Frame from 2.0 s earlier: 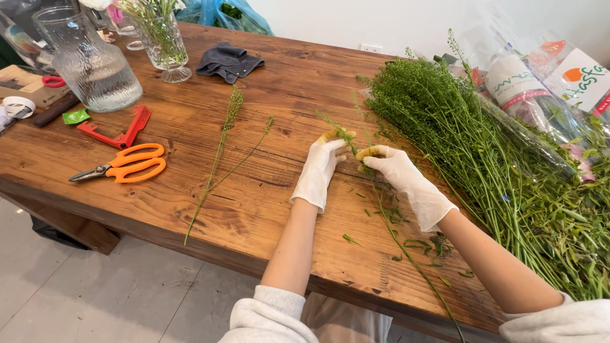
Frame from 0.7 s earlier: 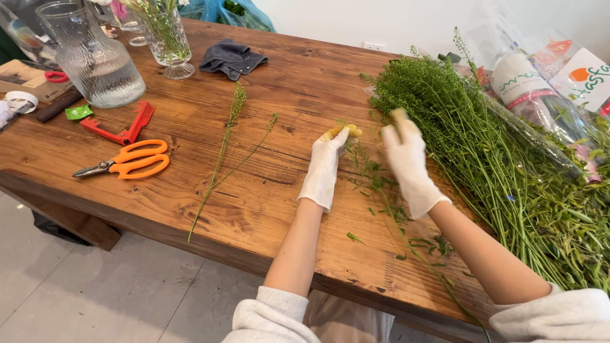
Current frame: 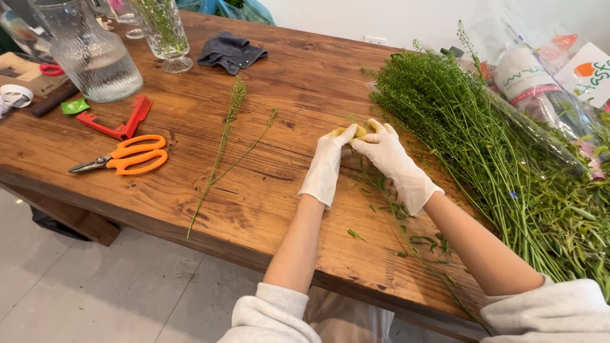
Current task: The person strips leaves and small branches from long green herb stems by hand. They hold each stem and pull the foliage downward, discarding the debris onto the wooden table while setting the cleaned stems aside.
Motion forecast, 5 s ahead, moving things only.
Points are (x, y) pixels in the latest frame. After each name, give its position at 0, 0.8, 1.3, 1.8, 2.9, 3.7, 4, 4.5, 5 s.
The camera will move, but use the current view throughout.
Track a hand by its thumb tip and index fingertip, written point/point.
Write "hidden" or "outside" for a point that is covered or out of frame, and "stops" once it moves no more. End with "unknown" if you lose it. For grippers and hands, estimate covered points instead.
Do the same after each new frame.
long curved green herb stem: (398, 226) (420, 221) (413, 213) (433, 217) (449, 225) (478, 214) (481, 207) (483, 199) (489, 207)
left hand: (363, 122)/(359, 125) (397, 144)/(387, 144) (382, 137)/(377, 135) (412, 157)/(408, 151) (438, 126)/(420, 131) (421, 129)/(430, 125) (425, 103)/(423, 90) (400, 120)/(396, 116) (414, 124)/(411, 119)
right hand: (349, 144)/(351, 138) (389, 136)/(387, 128) (404, 143)/(404, 160) (402, 144)/(411, 147) (435, 133)/(426, 136) (471, 147)/(453, 141) (466, 151)/(445, 147) (473, 169)/(454, 166) (470, 180)/(450, 176)

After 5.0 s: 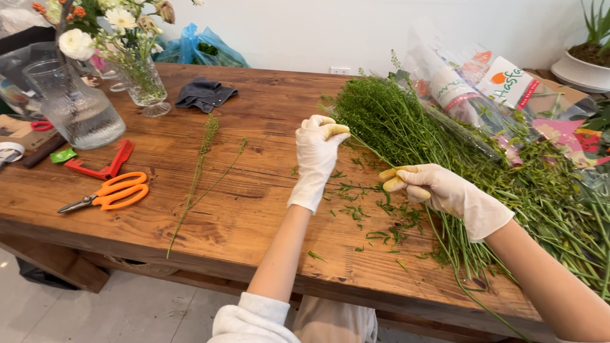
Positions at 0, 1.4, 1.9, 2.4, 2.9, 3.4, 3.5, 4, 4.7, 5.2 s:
long curved green herb stem: (420, 195) (160, 198) (185, 176) stops
branched green herb stem: hidden hidden hidden hidden (476, 189) (528, 160) (533, 158) (462, 142) (403, 125) (363, 199)
thick bushy green herb stem: hidden hidden hidden hidden (478, 187) (527, 151) (532, 146) (475, 149) (502, 157) (502, 181)
left hand: (350, 135)/(346, 131) (167, 197)/(159, 205) (234, 185)/(219, 170) (372, 150)/(360, 146) (337, 157)/(336, 156) (436, 154)/(436, 156) (441, 156)/(439, 158) (445, 155)/(418, 130) (393, 114)/(396, 103) (335, 149)/(332, 146)
right hand: (399, 174)/(386, 174) (349, 223)/(343, 193) (346, 228)/(343, 197) (457, 168)/(460, 158) (453, 171)/(461, 174) (535, 132)/(525, 130) (535, 129)/(517, 130) (479, 149)/(462, 155) (487, 150)/(500, 130) (377, 224)/(377, 218)

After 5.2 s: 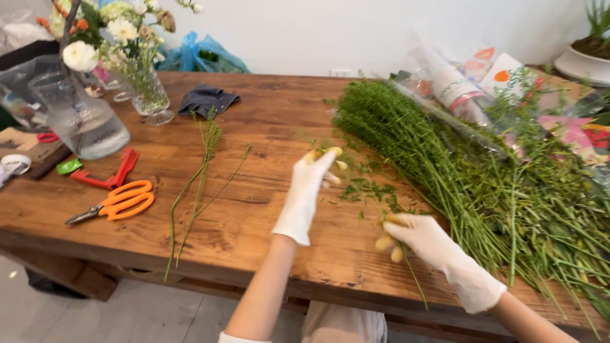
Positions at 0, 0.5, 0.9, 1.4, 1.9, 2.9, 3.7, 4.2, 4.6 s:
branched green herb stem: (367, 202) (358, 211) (365, 211) (362, 201) (389, 178) (361, 212) (356, 195) (381, 178) (377, 178)
left hand: (338, 153)/(335, 150) (323, 147)/(322, 143) (329, 148)/(326, 150) (310, 132)/(321, 139) (306, 133)/(307, 138) (327, 119)/(334, 121) (286, 118)/(303, 123) (332, 149)/(326, 159) (359, 154)/(359, 155)
right hand: (383, 227)/(382, 221) (349, 173)/(356, 166) (319, 164)/(322, 170) (344, 193)/(342, 194) (398, 173)/(388, 173) (364, 169)/(372, 164) (360, 194)/(359, 198) (391, 177)/(382, 178) (398, 184)/(388, 185)

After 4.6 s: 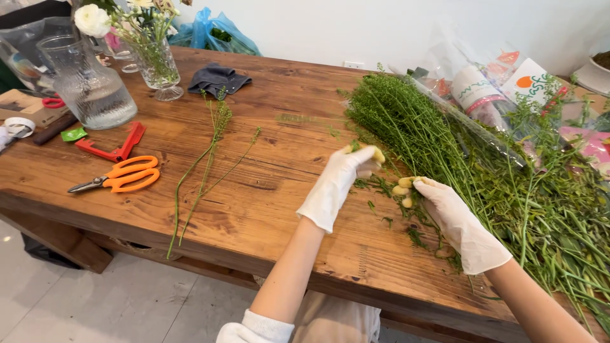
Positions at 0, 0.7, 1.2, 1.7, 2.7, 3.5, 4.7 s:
branched green herb stem: (393, 173) (383, 178) (379, 170) (385, 159) (405, 173) (424, 181) (226, 124)
left hand: (379, 146)/(378, 148) (365, 102)/(371, 113) (346, 93)/(357, 108) (354, 65)/(364, 76) (388, 110)/(373, 118) (357, 148)/(363, 153) (226, 122)/(231, 125)
right hand: (413, 182)/(402, 182) (352, 132)/(349, 138) (361, 161)/(361, 162) (400, 205)/(413, 166) (430, 198)/(425, 193) (427, 213)/(410, 209) (416, 219)/(399, 220)

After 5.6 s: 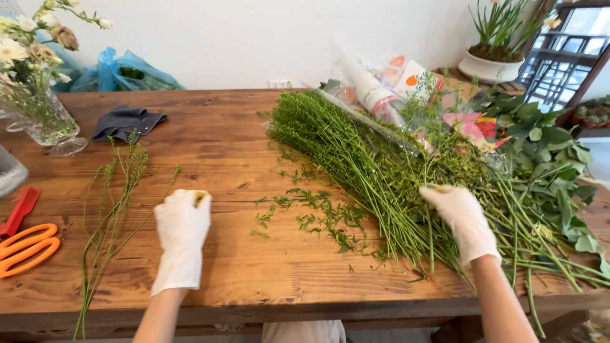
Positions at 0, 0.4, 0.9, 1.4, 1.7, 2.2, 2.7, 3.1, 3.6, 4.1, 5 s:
thick bushy green herb stem: (429, 181) (392, 165) (317, 218) (302, 242) (280, 231) (285, 221) (299, 216) (309, 213) (309, 215) (307, 211) (338, 204)
left hand: (207, 197)/(203, 197) (248, 190)/(245, 187) (211, 167)/(222, 156) (215, 162)/(231, 167) (219, 160)/(229, 162) (222, 168)/(236, 174) (204, 161)/(219, 165) (257, 183)/(243, 180) (263, 187)/(264, 186) (262, 182)/(262, 182) (316, 186)/(320, 194)
right hand: (409, 188)/(428, 193) (387, 180)/(389, 177) (335, 250)/(336, 247) (264, 201)/(276, 190) (206, 195)/(212, 190) (232, 189)/(229, 198) (282, 221)/(289, 223) (296, 216)/(304, 221) (300, 219)/(306, 223) (290, 211)/(295, 222) (360, 163)/(344, 178)

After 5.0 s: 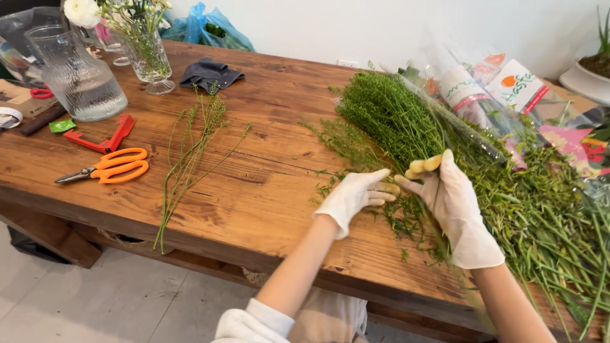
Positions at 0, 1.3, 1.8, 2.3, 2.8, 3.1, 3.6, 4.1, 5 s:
thick bushy green herb stem: (412, 191) (366, 175) (357, 159) (363, 157) (361, 156) (362, 153) (360, 151) (358, 149) (360, 158)
left hand: (393, 167)/(391, 177) (326, 77)/(334, 75) (328, 73)/(332, 75) (335, 50)/(333, 63) (344, 63)/(338, 64) (340, 61)/(342, 64) (340, 57)/(341, 59) (309, 32)/(294, 42) (323, 97)/(336, 101)
right hand: (448, 154)/(426, 165) (399, 195)/(404, 187) (344, 129)/(348, 127) (347, 138)/(349, 141) (334, 140)/(330, 132) (331, 80)/(329, 87) (327, 99)/(321, 110) (357, 145)/(352, 141) (333, 109)/(335, 111)

